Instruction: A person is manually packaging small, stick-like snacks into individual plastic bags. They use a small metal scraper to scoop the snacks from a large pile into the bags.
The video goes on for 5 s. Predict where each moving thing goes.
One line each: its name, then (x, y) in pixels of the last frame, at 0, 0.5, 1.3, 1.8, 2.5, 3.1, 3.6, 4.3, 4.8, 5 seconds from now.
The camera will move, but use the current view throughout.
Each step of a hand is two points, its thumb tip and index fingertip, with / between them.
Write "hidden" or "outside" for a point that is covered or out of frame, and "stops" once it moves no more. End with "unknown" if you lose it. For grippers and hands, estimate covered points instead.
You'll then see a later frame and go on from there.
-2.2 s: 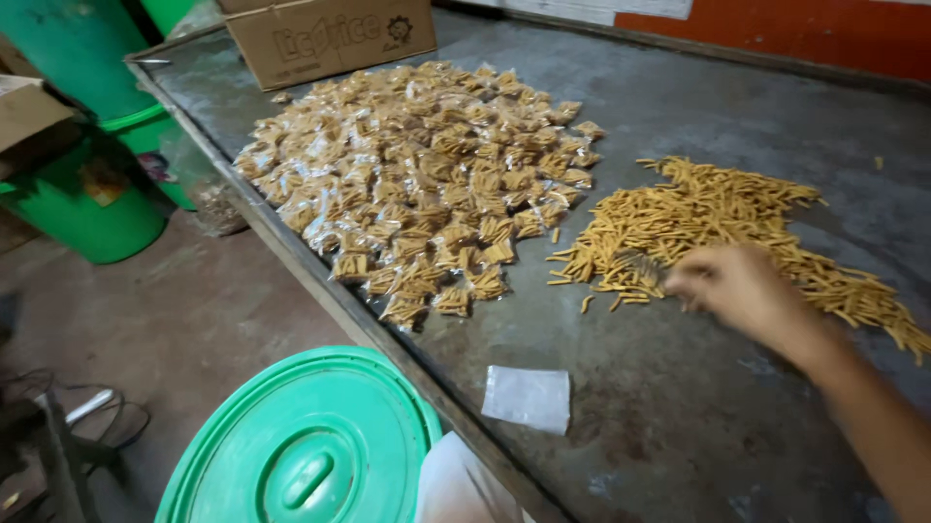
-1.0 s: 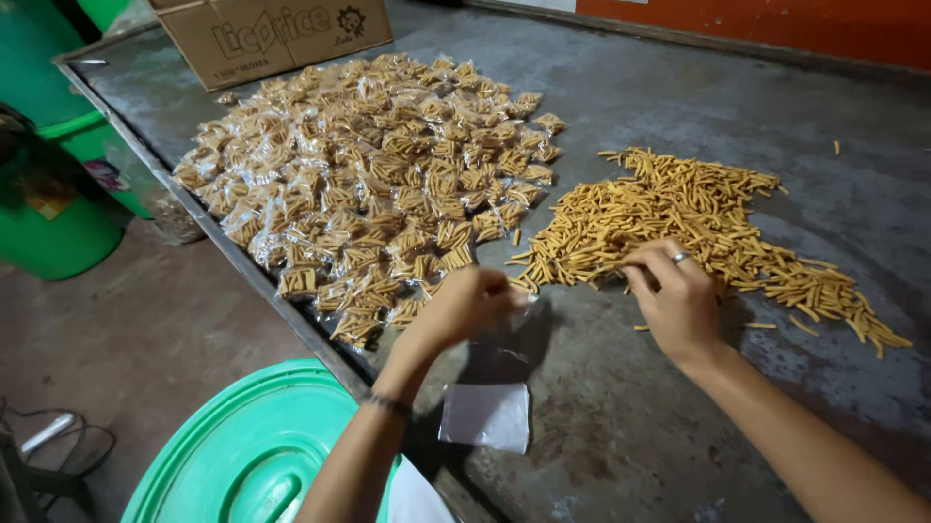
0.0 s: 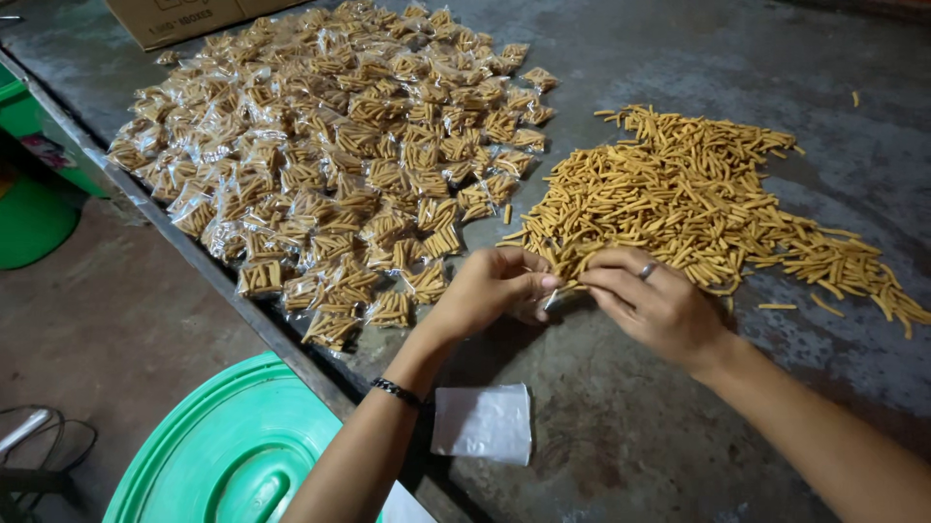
small metal scraper: (582, 276) (587, 261) (617, 245) (629, 233) stops
small clear plastic bag: (550, 293) (562, 278) (569, 280) (567, 295) (572, 295) (566, 292) (569, 293) (565, 296) (572, 307) (575, 302)
left hand: (558, 284)/(557, 276) (553, 290)/(558, 240) (571, 301)/(575, 293) (572, 305)/(572, 291) (578, 321)/(587, 291) (571, 309)/(583, 268) (574, 309)/(586, 260) (574, 316)/(590, 259) (579, 331)/(597, 267) (581, 328)/(599, 269)
right hand: (590, 276)/(583, 278) (596, 267)/(592, 260) (628, 248)/(615, 227) (580, 289)/(576, 270) (617, 254)/(612, 247) (605, 263)/(596, 253) (598, 274)/(588, 278) (575, 296)/(577, 285) (572, 302)/(576, 293) (579, 295)/(579, 292)

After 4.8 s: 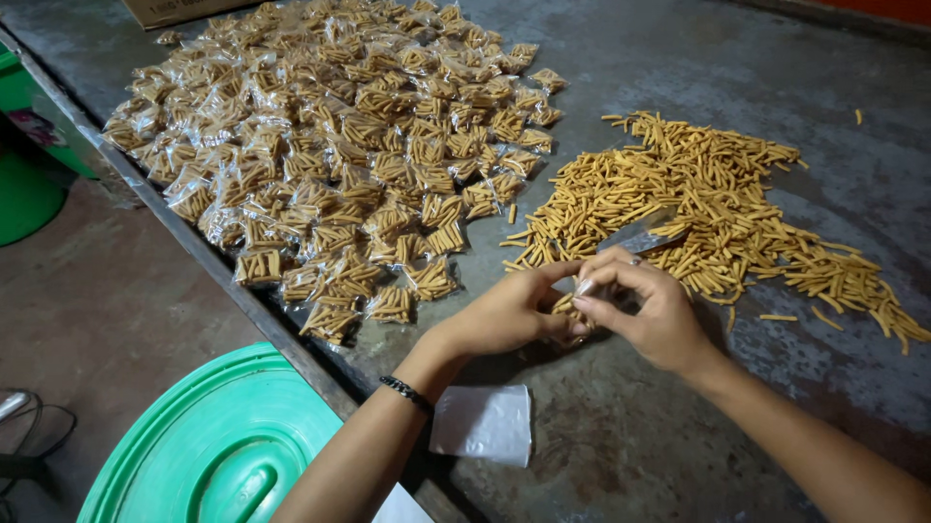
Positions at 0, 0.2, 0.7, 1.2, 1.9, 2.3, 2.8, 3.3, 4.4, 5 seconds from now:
small clear plastic bag: (575, 308) (578, 304) (586, 288) (578, 290) (595, 302) (590, 302) (598, 295) (589, 289) (601, 278) (416, 218)
left hand: (581, 332)/(601, 270) (583, 329)/(603, 272) (585, 313)/(596, 254) (595, 327)/(592, 302) (586, 299)/(590, 274) (591, 324)/(596, 301) (586, 286)/(587, 275) (579, 271)/(576, 272) (594, 286)/(593, 261) (429, 209)/(413, 212)
right hand: (576, 303)/(579, 294) (583, 297)/(583, 293) (623, 260)/(625, 237) (588, 281)/(595, 285) (590, 280)/(590, 284) (588, 280)/(593, 284) (609, 265)/(596, 280) (598, 270)/(590, 271) (615, 263)/(634, 287) (611, 257)/(611, 274)

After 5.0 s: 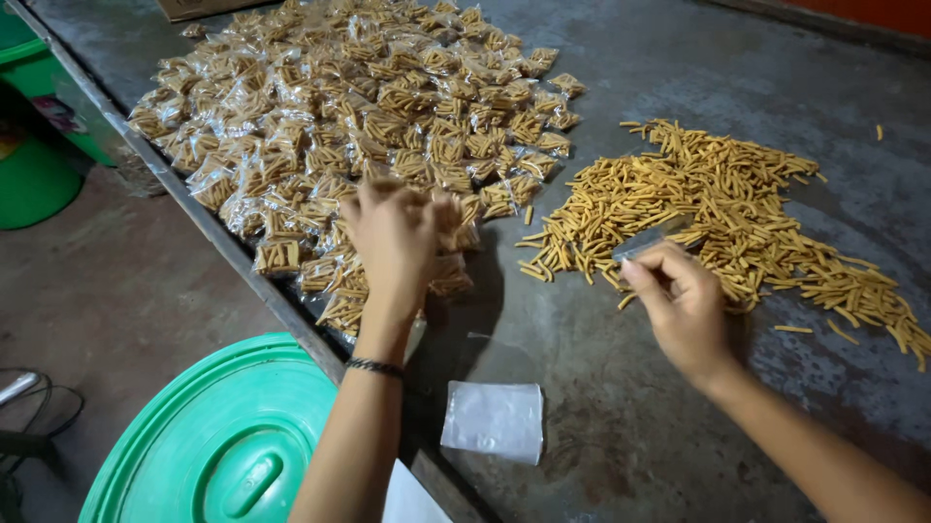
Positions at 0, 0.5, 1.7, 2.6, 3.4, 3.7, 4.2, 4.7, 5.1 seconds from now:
small metal scraper: (650, 240) (645, 242) hidden hidden (651, 275) (672, 265) (659, 253) (647, 273) (630, 275)
small clear plastic bag: hidden hidden (473, 322) (545, 262) (587, 284) (593, 260) (601, 268) (598, 299) (587, 285)
left hand: (447, 207)/(431, 209) (506, 331)/(488, 309) (488, 313)/(486, 312) (564, 241)/(559, 259) (593, 273)/(592, 275) (585, 254)/(584, 262) (591, 272)/(587, 283) (608, 290)/(612, 276) (595, 249)/(600, 232)
right hand: (628, 262)/(627, 279) (670, 252)/(662, 236) (643, 259)/(645, 254) (674, 316)/(670, 321) (661, 272)/(660, 269) (683, 256)/(687, 254) (679, 261)/(683, 259) (653, 280)/(662, 260) (644, 284)/(644, 271)

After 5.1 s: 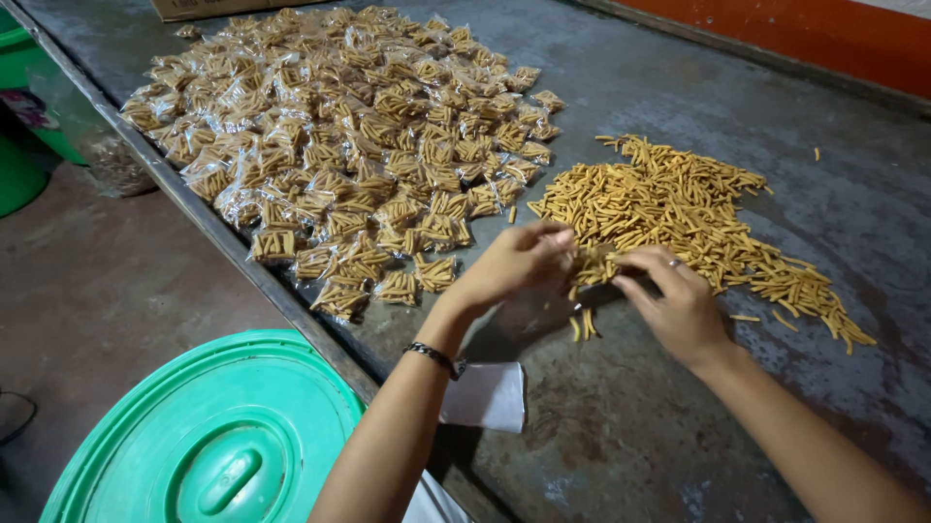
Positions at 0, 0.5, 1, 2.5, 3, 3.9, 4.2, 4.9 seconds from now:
small metal scraper: (602, 267) (600, 267) (628, 258) (597, 271) (606, 265) (625, 248) stops
small clear plastic bag: (564, 276) (521, 287) (538, 267) (575, 283) (570, 301) (557, 241) (567, 259) (564, 264)
left hand: (573, 242)/(577, 229) (522, 293)/(523, 288) (542, 255)/(543, 261) (566, 285)/(566, 264) (585, 331)/(587, 315) (573, 266)/(574, 257) (580, 289)/(585, 272) (557, 262)/(557, 260)
right hand: (615, 277)/(615, 264) (619, 270)/(619, 263) (642, 254)/(645, 248) (612, 281)/(611, 282) (630, 277)/(621, 272) (606, 299)/(606, 285) (619, 274)/(615, 267) (620, 286)/(624, 276)

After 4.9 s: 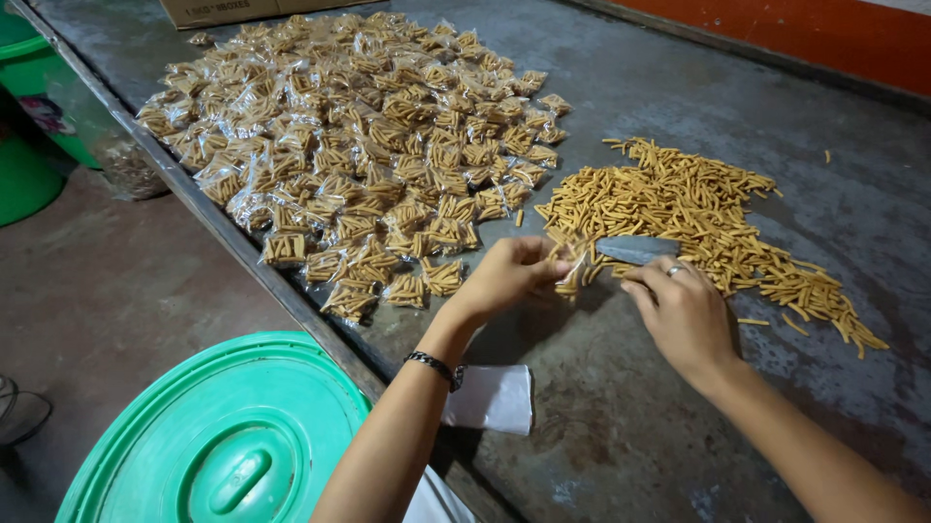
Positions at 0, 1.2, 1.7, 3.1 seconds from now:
small clear plastic bag: (570, 266) (592, 291) (607, 256) (596, 265)
left hand: (563, 265)/(563, 262) (600, 304)/(604, 286) (593, 276)/(593, 265) (597, 273)/(601, 254)
right hand: (626, 288)/(630, 278) (607, 282)/(612, 284) (617, 279)/(629, 281) (629, 283)/(607, 273)

